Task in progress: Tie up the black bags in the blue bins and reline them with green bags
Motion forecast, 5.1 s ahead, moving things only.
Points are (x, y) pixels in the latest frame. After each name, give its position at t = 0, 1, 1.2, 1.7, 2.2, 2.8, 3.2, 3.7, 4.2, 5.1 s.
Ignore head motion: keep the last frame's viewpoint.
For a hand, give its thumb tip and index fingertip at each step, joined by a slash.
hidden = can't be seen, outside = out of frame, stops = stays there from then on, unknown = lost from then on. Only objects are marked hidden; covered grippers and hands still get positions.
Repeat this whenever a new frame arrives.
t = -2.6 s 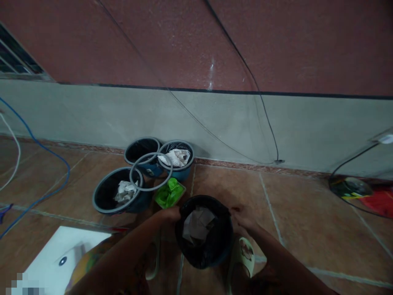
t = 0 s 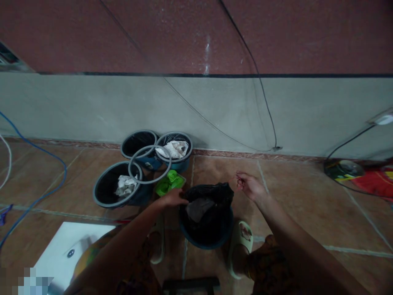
left hand: (187, 203)/(183, 198) (185, 194)/(183, 190) unknown

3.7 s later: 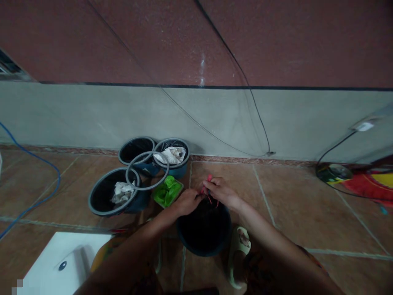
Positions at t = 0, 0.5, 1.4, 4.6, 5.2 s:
left hand: (204, 197)/(205, 203) (196, 184)/(198, 191) (213, 204)/(213, 212) unknown
right hand: (201, 181)/(204, 193) (222, 220)/(226, 215) (205, 186)/(208, 195) (201, 190)/(208, 200) (205, 195)/(208, 203)

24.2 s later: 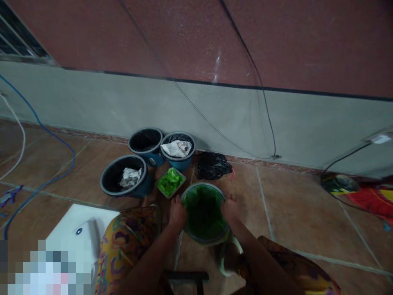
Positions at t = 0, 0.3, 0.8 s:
left hand: (183, 206)/(180, 196) (192, 201)/(193, 186) (190, 208)/(184, 192)
right hand: (224, 202)/(225, 196) (214, 195)/(212, 184) (221, 204)/(228, 195)

